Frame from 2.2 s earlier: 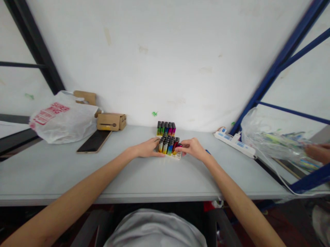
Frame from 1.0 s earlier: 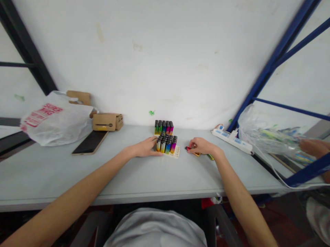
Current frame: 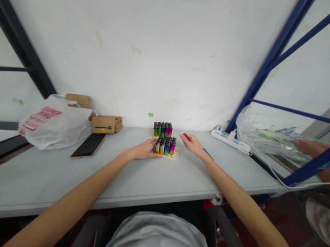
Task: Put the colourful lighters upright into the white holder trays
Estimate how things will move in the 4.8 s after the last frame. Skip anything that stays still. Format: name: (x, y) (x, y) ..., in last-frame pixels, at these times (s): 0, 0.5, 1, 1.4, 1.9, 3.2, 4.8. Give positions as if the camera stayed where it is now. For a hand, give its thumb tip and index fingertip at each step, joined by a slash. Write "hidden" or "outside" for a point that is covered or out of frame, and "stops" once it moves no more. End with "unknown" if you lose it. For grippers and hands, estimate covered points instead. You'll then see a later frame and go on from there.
red and orange lighter: (187, 137) (187, 138) (181, 149) (173, 150) stops
silver and yellow lighter: hidden hidden hidden hidden (195, 149) (189, 139) (178, 144)
right hand: (180, 135)/(184, 143) (180, 135)/(184, 143) (178, 145)/(181, 152) (171, 153)/(176, 155) (191, 139)/(194, 140) (183, 136)/(189, 144) (193, 146)/(196, 143)

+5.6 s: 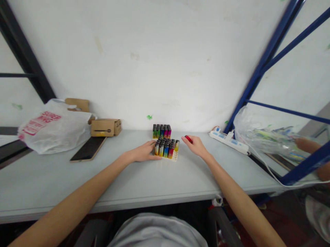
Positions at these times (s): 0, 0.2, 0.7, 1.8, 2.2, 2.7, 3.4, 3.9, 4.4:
red and orange lighter: (189, 140) (186, 142) (185, 140) (178, 147) stops
blue and yellow lighter: (207, 155) (207, 155) (207, 155) hidden hidden (210, 156) (188, 138) (187, 139) (183, 149)
right hand: (182, 138)/(189, 144) (180, 140)/(187, 146) (179, 138)/(182, 145) (176, 146)/(182, 152) (181, 144)/(185, 148) (204, 152)/(205, 148) (183, 136)/(183, 140) (181, 137)/(186, 144) (179, 142)/(186, 150)

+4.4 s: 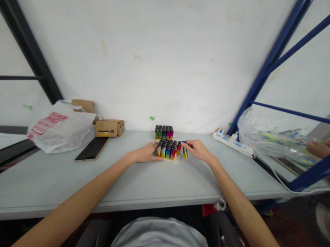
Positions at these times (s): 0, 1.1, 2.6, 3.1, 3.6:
white tray of silver, blue and red lighters: (169, 152) (169, 151) (163, 137) (166, 145) (168, 150)
white tray of green and pink lighters: (164, 133) (164, 133) (164, 126) (166, 132) (168, 136)
red and orange lighter: (173, 154) (173, 154) (167, 139) (170, 146) (173, 152)
blue and yellow lighter: (185, 150) (179, 149) (171, 136) (174, 143) (178, 148)
right hand: (181, 144)/(188, 151) (178, 157)/(183, 161) (163, 145)/(169, 138) unknown

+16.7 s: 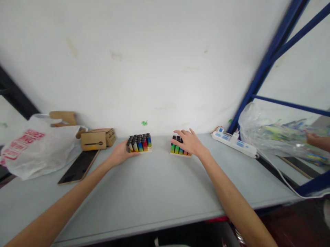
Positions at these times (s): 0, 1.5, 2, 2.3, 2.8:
white tray of green and pink lighters: (180, 147) (173, 151) (168, 157) stops
bunch of colourful lighters: hidden hidden hidden (173, 145) (183, 146)
left hand: (140, 152)/(135, 142) (180, 165)/(166, 142) (169, 165)/(165, 144) (169, 166)/(164, 145) (167, 166)/(162, 145)
right hand: (171, 141)/(174, 133) (165, 136)/(173, 144) (165, 142)/(165, 143) (169, 141)/(169, 144) (180, 140)/(180, 141)

